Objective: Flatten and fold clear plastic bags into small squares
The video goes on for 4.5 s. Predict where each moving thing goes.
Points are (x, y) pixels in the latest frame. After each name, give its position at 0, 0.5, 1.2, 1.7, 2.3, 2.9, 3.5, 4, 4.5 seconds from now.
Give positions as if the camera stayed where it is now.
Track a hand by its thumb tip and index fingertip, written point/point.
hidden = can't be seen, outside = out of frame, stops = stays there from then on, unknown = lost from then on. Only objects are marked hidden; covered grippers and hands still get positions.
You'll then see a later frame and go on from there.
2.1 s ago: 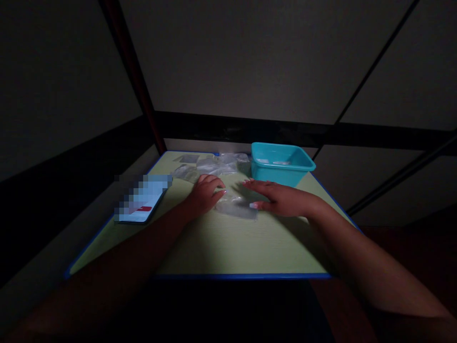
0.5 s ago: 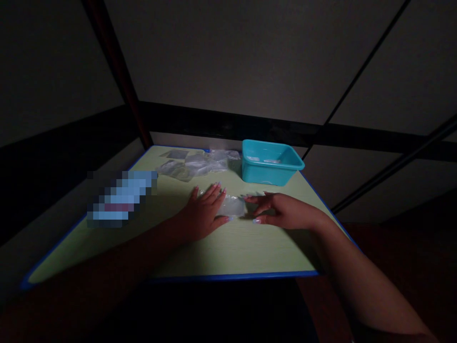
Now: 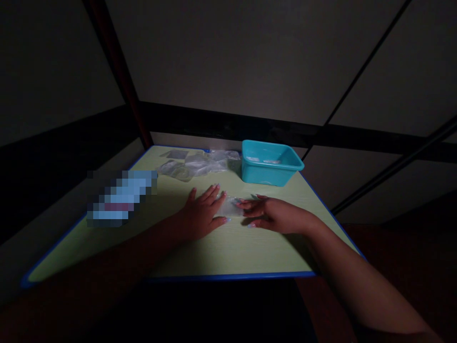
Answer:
left hand: (225, 217)/(226, 195) (237, 237)/(230, 203) (234, 233)/(232, 203) (235, 231)/(231, 202) (234, 231)/(231, 203) (234, 232)/(233, 203) (243, 241)/(232, 219) (225, 214)/(222, 219) (228, 221)/(225, 222)
right hand: (250, 228)/(242, 226) (251, 236)/(240, 227) (255, 220)/(240, 206) (247, 220)/(236, 210) (245, 216)/(239, 213) (245, 217)/(236, 217) (240, 224)/(233, 221) (238, 220)/(233, 210) (240, 211)/(231, 205)

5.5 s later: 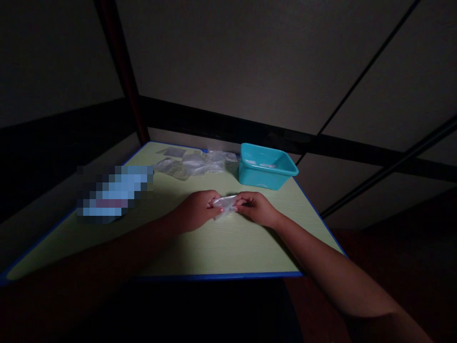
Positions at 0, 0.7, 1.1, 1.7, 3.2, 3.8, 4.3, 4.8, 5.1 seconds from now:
left hand: (221, 210)/(219, 210) (217, 195)/(209, 207) (208, 187)/(210, 195) (219, 209)/(230, 198) (220, 209)/(229, 199) (220, 213)/(222, 195) (199, 171)/(206, 162) (203, 173)/(209, 164) (205, 174)/(210, 165)
right hand: (232, 209)/(233, 208) (231, 214)/(226, 189) (231, 210)/(223, 206) (230, 211)/(224, 209) (235, 228)/(219, 213) (236, 236)/(223, 212) (214, 216)/(208, 190) (196, 209)/(195, 186) (196, 210)/(194, 188)

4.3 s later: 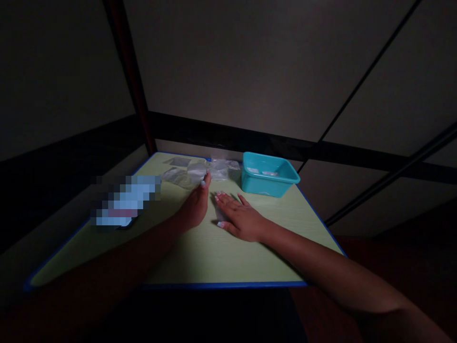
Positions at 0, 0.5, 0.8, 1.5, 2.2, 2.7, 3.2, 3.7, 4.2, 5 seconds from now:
left hand: (203, 181)/(210, 171) (207, 183)/(213, 173) (209, 184)/(213, 174) (213, 186)/(219, 180) (191, 173)/(208, 165) (189, 176)/(208, 166) (191, 177)/(208, 165) (188, 178)/(207, 164) (187, 174)/(208, 165) (218, 210)/(217, 192)
right hand: (218, 224)/(212, 199) (201, 217)/(199, 194) (201, 218)/(199, 196) (200, 219)/(198, 197) (245, 173)/(219, 172) (231, 178)/(208, 175) (215, 188)/(195, 184) (191, 212)/(184, 199) (189, 218)/(183, 201) (218, 200)/(215, 184)

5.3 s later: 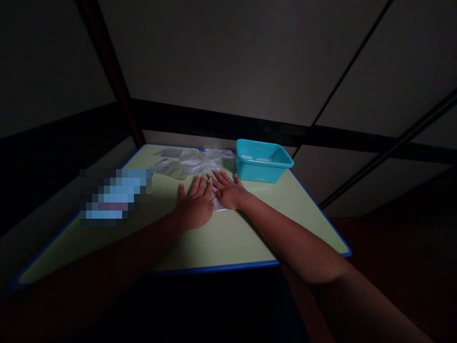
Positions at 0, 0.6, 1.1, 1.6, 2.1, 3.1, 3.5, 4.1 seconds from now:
clear plastic bag: (218, 203) (222, 201) (221, 201) (222, 198) (220, 187) (211, 183) (211, 186) (267, 146)
left hand: (211, 200)/(212, 180) (198, 172)/(202, 167) (197, 173)/(204, 171) (212, 178)/(213, 180) (217, 185)/(220, 184) (208, 179)/(212, 175) (208, 177)/(213, 176) (207, 171)/(215, 175)
right hand: (212, 190)/(208, 176) (218, 197)/(220, 187) (220, 199)/(221, 194) (220, 192)/(221, 191) (215, 181)/(221, 179) (214, 176)/(221, 180) (213, 176)/(218, 180) (270, 141)/(270, 138)

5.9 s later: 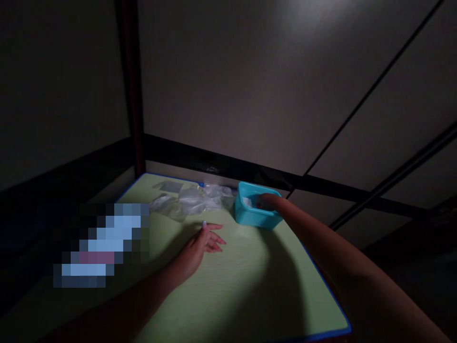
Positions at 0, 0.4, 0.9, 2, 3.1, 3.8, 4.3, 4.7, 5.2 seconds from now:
clear plastic bag: (181, 203) (181, 203) (181, 203) (206, 219) (203, 255) (208, 227) (218, 238) (200, 256) (207, 244)
left hand: (208, 223)/(222, 230) (215, 231)/(210, 226) (206, 232)/(198, 216) (196, 213)/(200, 205) (212, 227)/(217, 210) (187, 197)/(208, 206) (213, 229)/(210, 224) (217, 236)/(211, 232) (215, 231)/(207, 229)
right hand: (253, 203)/(254, 198) (245, 188)/(243, 186) (195, 198)/(201, 187) (221, 232)/(217, 220) (210, 253)/(204, 239) (224, 230)/(227, 230) (234, 220)/(224, 226) (207, 256)/(208, 239) (223, 232)/(218, 238)

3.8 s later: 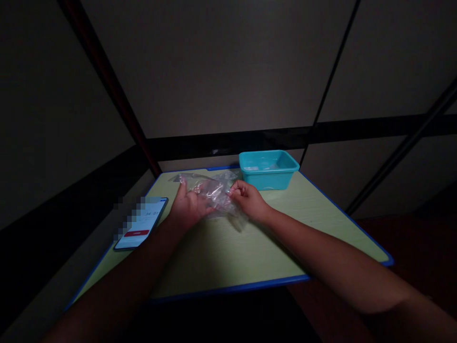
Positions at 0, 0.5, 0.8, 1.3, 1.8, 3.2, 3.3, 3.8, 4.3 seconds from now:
clear plastic bag: (213, 195) (224, 202) (210, 219) (212, 207) (217, 195) (223, 192) (221, 186) (225, 202) (222, 201)
left hand: (186, 174)/(212, 180) (215, 194)/(214, 192) (220, 199)/(216, 198) (217, 195)/(211, 196) (209, 187)/(207, 188) (219, 193)/(225, 192) (205, 185)/(218, 184) (213, 190)/(222, 195) (201, 186)/(217, 187)
right hand: (227, 193)/(232, 195) (233, 182)/(230, 193) (216, 218)/(216, 206) (223, 193)/(223, 202) (230, 186)/(233, 196) (228, 188)/(233, 201) (231, 185)/(236, 198) (232, 190)/(236, 190) (238, 177)/(241, 184)

